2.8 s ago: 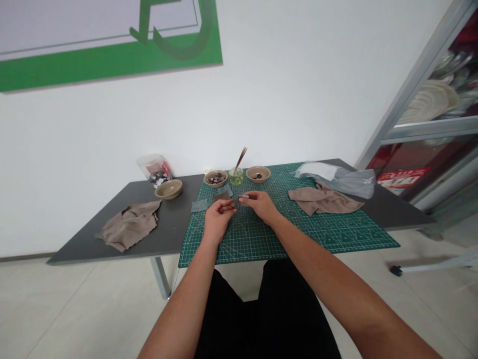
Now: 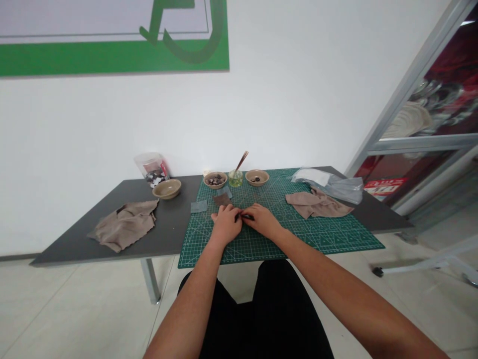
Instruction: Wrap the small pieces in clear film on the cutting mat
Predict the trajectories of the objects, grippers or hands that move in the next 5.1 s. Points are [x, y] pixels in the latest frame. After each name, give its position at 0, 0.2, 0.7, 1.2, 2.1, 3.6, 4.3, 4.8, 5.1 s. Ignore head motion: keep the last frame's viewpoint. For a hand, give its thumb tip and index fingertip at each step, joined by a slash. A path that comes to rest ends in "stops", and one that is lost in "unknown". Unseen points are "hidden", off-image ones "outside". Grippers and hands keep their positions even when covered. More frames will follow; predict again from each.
small stained grey square sheet: [243, 216] [243, 214] [245, 210] [247, 202] [252, 197] hidden [259, 196] stops
left hand: [239, 217]/[242, 216] [238, 216]/[239, 215] [230, 208]/[230, 202] [230, 209]/[230, 201] [235, 214]/[241, 212] [230, 208]/[231, 205] [227, 205]/[227, 203] [223, 207]/[227, 206] [229, 210]/[222, 199]
right hand: [244, 220]/[241, 217] [243, 220]/[242, 209] [244, 219]/[245, 209] [249, 203]/[251, 204] [254, 195]/[250, 193] [241, 200]/[241, 189] [230, 198]/[227, 195] [231, 199]/[232, 198] [230, 203]/[229, 203]

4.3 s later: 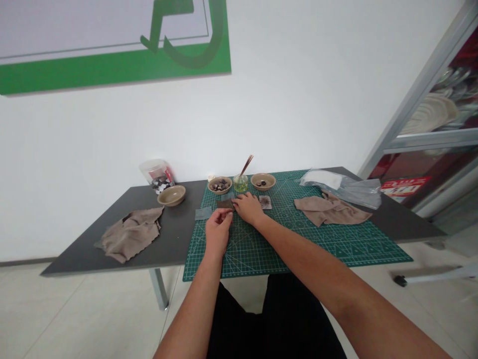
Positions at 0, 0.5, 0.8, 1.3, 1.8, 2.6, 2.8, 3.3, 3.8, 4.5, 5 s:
brown square sheet with pale back: [226, 204] [227, 203] [227, 207] [226, 205] [225, 206] [208, 195] [212, 197] [230, 208] [232, 210] [244, 203] [239, 204]
grey-blue square sheet: [229, 197] [229, 197] [229, 197] [237, 202] [247, 201] [227, 205] [229, 207] hidden hidden [232, 207] hidden
left hand: [232, 213]/[232, 211] [227, 215]/[233, 213] [235, 217]/[227, 205] [227, 213]/[223, 213] [223, 211]/[222, 211] [206, 206]/[207, 212] [208, 206]/[211, 209] [223, 210]/[226, 210] [225, 213]/[224, 217] [231, 210]/[228, 205] [231, 211]/[228, 208]
right hand: [235, 204]/[232, 201] [237, 206]/[237, 204] [235, 210]/[235, 209] [244, 204]/[236, 199] [245, 202]/[244, 197] [236, 206]/[228, 205] [235, 209]/[225, 201] [234, 207]/[230, 209] [233, 212]/[229, 212] [239, 203]/[239, 204] [235, 209]/[234, 208]

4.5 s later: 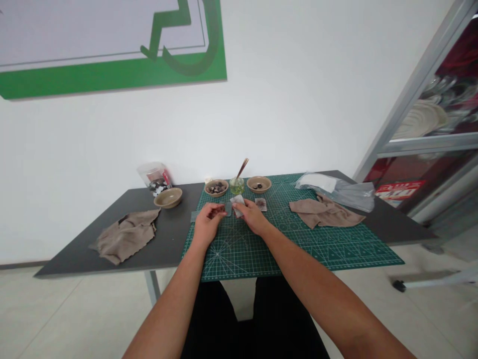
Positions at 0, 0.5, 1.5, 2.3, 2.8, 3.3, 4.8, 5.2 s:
brown square sheet with pale back: [238, 205] [233, 206] [230, 212] [230, 216] [231, 213] [233, 213] [236, 207] [230, 220]
left hand: [225, 213]/[223, 207] [226, 213]/[223, 211] [230, 218]/[225, 215] [229, 220]/[227, 216] [227, 218]/[227, 213] [226, 214]/[225, 211] stops
right hand: [233, 205]/[233, 207] [229, 212]/[229, 211] [228, 215]/[225, 214] [228, 217]/[223, 218] [230, 214]/[225, 214] [230, 215]/[226, 213] [233, 208]/[229, 207] [227, 221]/[227, 209]

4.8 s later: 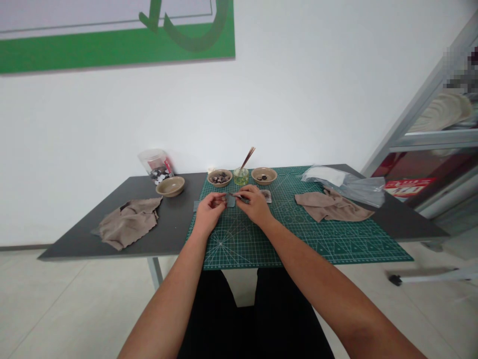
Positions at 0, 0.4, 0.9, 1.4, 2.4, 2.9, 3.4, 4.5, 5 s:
brown square sheet with pale back: [240, 197] [235, 210] [238, 199] [227, 199] [227, 197] [227, 198] [242, 193] [235, 200] [235, 201]
left hand: [227, 202]/[226, 196] [228, 202]/[226, 200] [230, 205]/[229, 203] [226, 204]/[225, 205] [226, 203]/[225, 203] [226, 201]/[224, 201] [231, 203]/[228, 197] [229, 207]/[226, 210] [230, 209]/[228, 211]
right hand: [237, 199]/[233, 197] [232, 211]/[231, 199] [235, 199]/[233, 198] [231, 208]/[219, 198] [232, 205]/[221, 193] [233, 204]/[222, 192] [241, 196]/[241, 194] [230, 202]/[235, 200] [233, 200]/[235, 198]

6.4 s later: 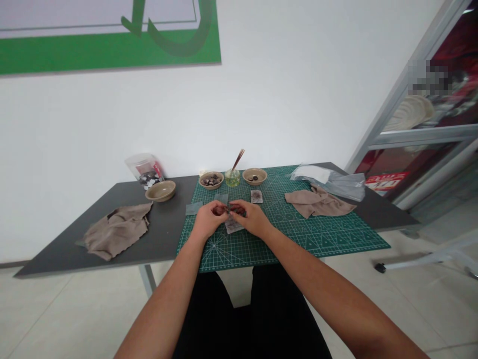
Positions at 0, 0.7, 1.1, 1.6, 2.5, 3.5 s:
left hand: [227, 214]/[227, 210] [231, 225]/[235, 219] [230, 226]/[232, 220] [229, 229]/[231, 220] stops
right hand: [231, 214]/[229, 205] [235, 223]/[235, 219] [232, 223]/[230, 221] [232, 225]/[230, 224] stops

